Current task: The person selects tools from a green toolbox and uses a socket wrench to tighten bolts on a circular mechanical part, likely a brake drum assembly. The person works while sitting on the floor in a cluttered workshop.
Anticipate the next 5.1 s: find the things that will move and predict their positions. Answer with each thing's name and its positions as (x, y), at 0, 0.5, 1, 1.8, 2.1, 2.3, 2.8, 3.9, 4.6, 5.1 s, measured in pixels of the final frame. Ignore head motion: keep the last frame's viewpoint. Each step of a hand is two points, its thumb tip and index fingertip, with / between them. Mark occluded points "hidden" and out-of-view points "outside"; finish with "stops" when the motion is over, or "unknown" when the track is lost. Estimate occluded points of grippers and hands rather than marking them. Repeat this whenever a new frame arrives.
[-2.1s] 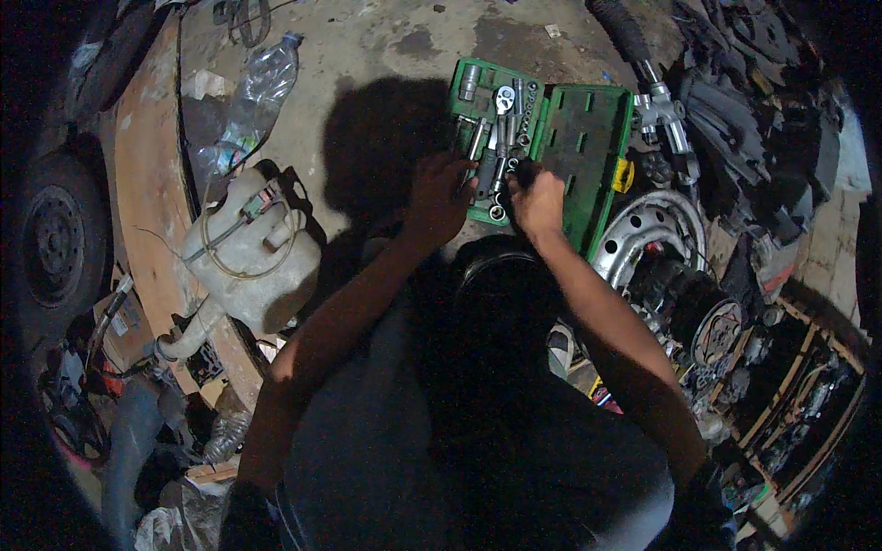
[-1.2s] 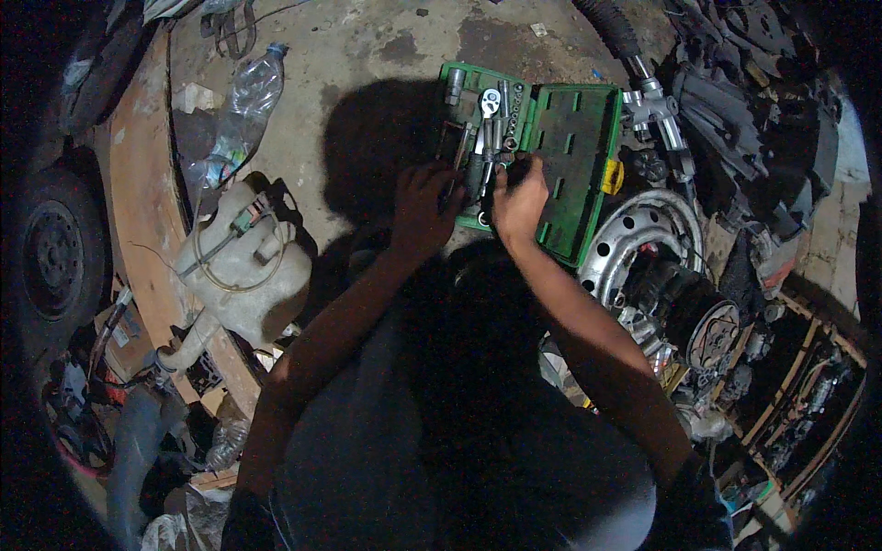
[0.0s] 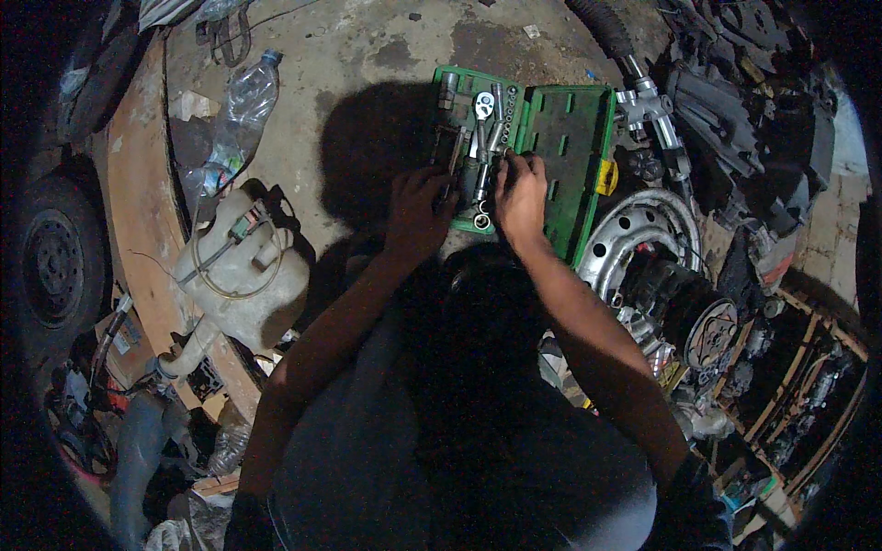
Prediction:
short chrome socket adapter: hidden hidden hidden (476, 212) (464, 215) hidden hidden (455, 199) stops
left hand: (453, 196)/(449, 177) (421, 179)/(422, 168) (400, 172)/(401, 163) (477, 226)/(474, 206) (468, 219)/(465, 214) (436, 194)/(434, 191) (425, 184)/(423, 181) (453, 205)/(451, 194) (448, 197)/(443, 192) (445, 195)/(445, 191)
right hand: (505, 169)/(510, 153) (507, 165)/(510, 155) (512, 169)/(511, 162) (488, 208)/(492, 205) (496, 208)/(495, 205) (519, 186)/(515, 171) (505, 183)/(503, 166) (466, 198)/(462, 193) (463, 207)/(463, 195) (470, 192)/(471, 191)

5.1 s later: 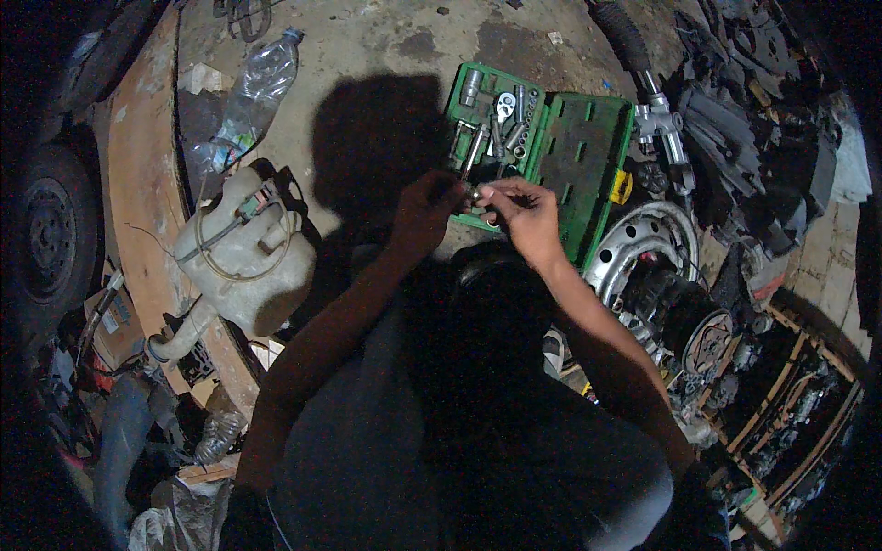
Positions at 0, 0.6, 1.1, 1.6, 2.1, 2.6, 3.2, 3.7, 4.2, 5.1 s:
long steel socket: (520, 102) (518, 99) (559, 145) (603, 221) (602, 211) (608, 216) (594, 207) (612, 208) (657, 236) hidden
short chrome socket adapter: (471, 194) (462, 189) (502, 186) (576, 183) (575, 183) (573, 188) (576, 197) (585, 207) (625, 221) hidden
left hand: (460, 190)/(459, 186) (461, 191)/(459, 177) (464, 155)/(467, 147) (548, 187)/(559, 164) (547, 180)/(553, 158) (549, 185)/(552, 170) (550, 191)/(555, 177) (476, 166)/(480, 143) (499, 177)/(504, 156) unknown
right hand: (486, 189)/(486, 188) (514, 120)/(533, 117) (557, 164)/(545, 170) (617, 208)/(593, 249) (617, 198)/(587, 214) (629, 189)/(592, 202) (609, 185)/(584, 204) (608, 202)/(601, 199) (634, 237)/(637, 217) unknown

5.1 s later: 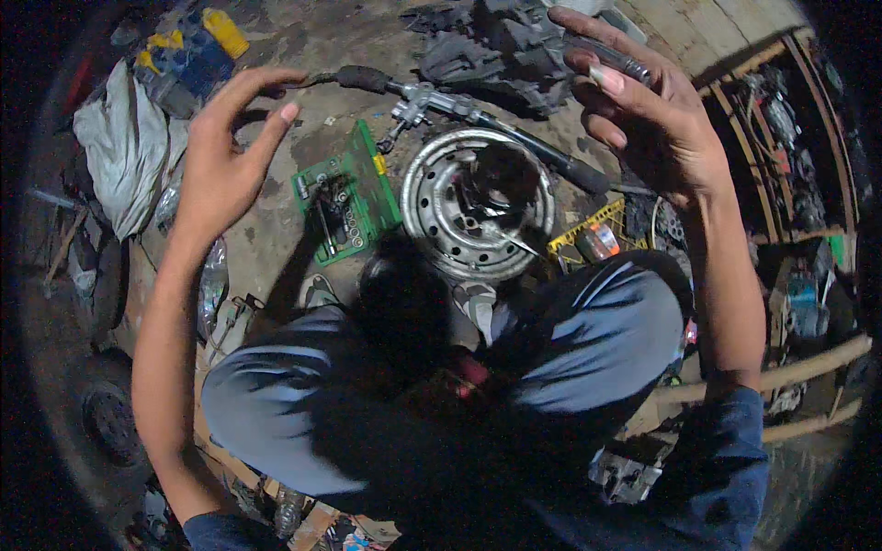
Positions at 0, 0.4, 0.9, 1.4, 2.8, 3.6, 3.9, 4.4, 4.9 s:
long steel socket: (595, 58) (584, 208) (552, 273) hidden (615, 268) (553, 188) (543, 183) stops
left hand: (296, 108)/(302, 78) (476, 196)/(475, 182) (491, 294)/(495, 277) (479, 308)/(483, 299) (611, 285)/(613, 255) (494, 218)/(492, 215) (487, 215)/(484, 212) (487, 213)/(484, 210) (482, 208)/(479, 203)
right hand: (605, 66)/(551, 29) (601, 203)/(588, 196) (555, 274)/(548, 272) (511, 310)/(513, 302) (625, 254)/(596, 260) (553, 196)/(556, 180) (544, 194)/(546, 179) (540, 193)/(544, 180) (544, 193)/(541, 168)

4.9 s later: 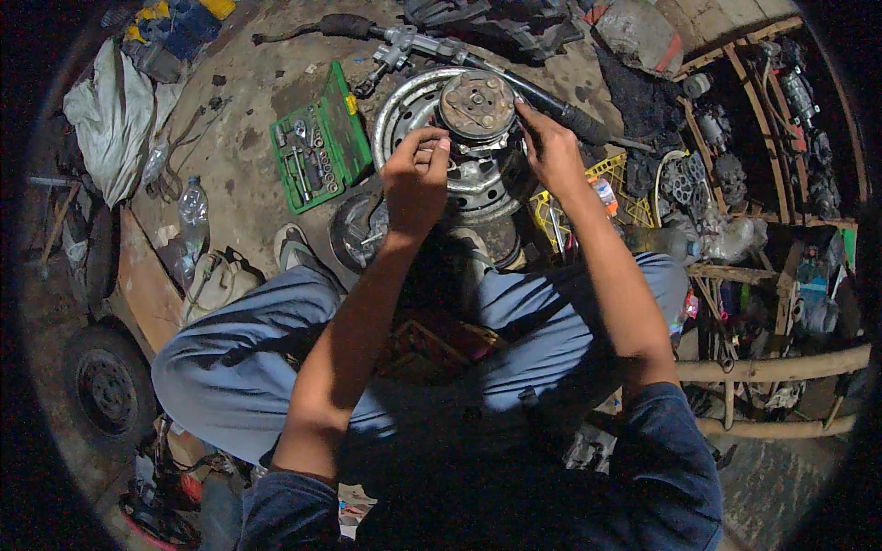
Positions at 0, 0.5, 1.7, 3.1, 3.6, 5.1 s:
chrome ratchet wrench with dark grip: (309, 154) (309, 154) (309, 154) (307, 170) (396, 177) (588, 158)
left hand: (446, 139)/(445, 135) (441, 140)/(441, 136) (324, 180)/(312, 177) (318, 236)/(287, 211) (270, 318)/(207, 227) (531, 133)/(530, 115)
right hand: (526, 131)/(521, 103) (528, 146)/(525, 115) (353, 193)/(340, 182) (306, 103)/(279, 121) (476, 31)/(349, 118) (575, 97)/(567, 120)

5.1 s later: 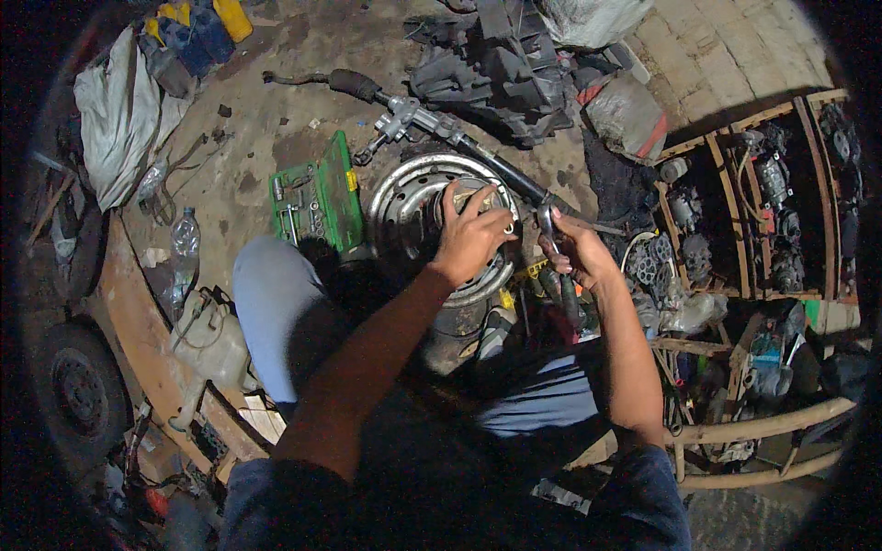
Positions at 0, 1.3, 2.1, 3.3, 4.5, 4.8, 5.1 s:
chrome ratchet wrench with dark grip: (558, 262) (466, 265) (561, 243) (489, 269) (553, 233) (556, 223) (549, 230)
long steel socket: (511, 227) (399, 252) (510, 206) hidden hidden hidden hidden
compressor with round rusty pulley: (470, 212) (406, 267) (406, 267) (463, 220) (470, 214) stops
left hand: (511, 235)/(512, 218) (380, 235)/(389, 237) (458, 209)/(454, 190) (454, 235)/(478, 195) (453, 228)/(475, 191) stops
right hand: (555, 208)/(544, 229) (457, 242)/(425, 265) (543, 221)/(538, 223) (494, 234)/(489, 241) (522, 237)/(525, 211) (523, 229)/(523, 203) (518, 236)/(516, 210)

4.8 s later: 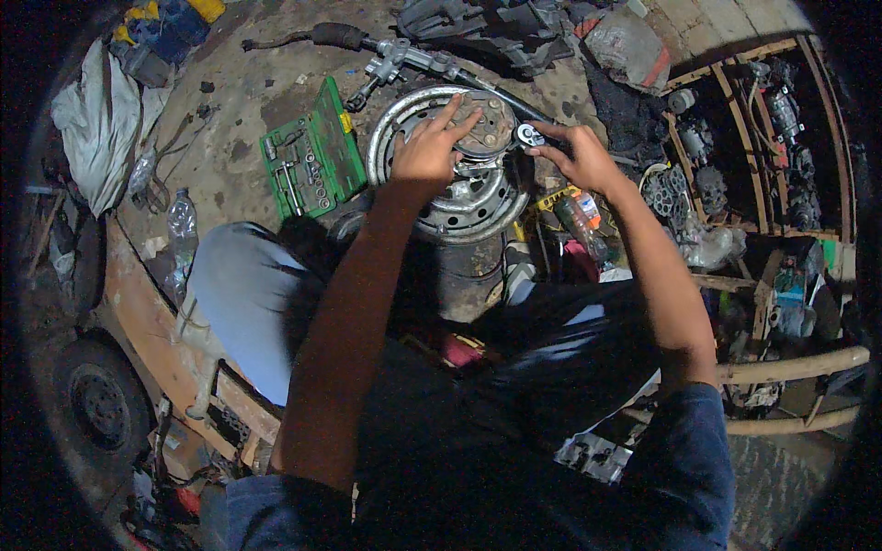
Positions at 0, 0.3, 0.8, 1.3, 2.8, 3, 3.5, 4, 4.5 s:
chrome ratchet wrench with dark grip: (568, 149) (561, 156) (561, 149) (543, 172) (548, 174) (541, 184) (544, 185) (553, 231) (564, 195)
compressor with round rusty pulley: (481, 129) (477, 130) (480, 133) (482, 132) (478, 133) (478, 136) (481, 139) (483, 137) (496, 150)
left hand: (461, 155)/(481, 113) (458, 155)/(480, 112) (461, 155)/(482, 112) (459, 154)/(483, 111) (494, 151)/(496, 98) (508, 135)/(510, 109) (502, 119)/(510, 107) (503, 118)/(509, 105) (545, 149)/(561, 115)
right hand: (535, 151)/(532, 126) (531, 159)/(526, 134) (528, 149)/(537, 128) (513, 148)/(536, 138) (522, 160)/(547, 168) (515, 163)/(543, 182) (519, 167)/(546, 178) (549, 222)/(561, 223) (559, 203)/(559, 201)

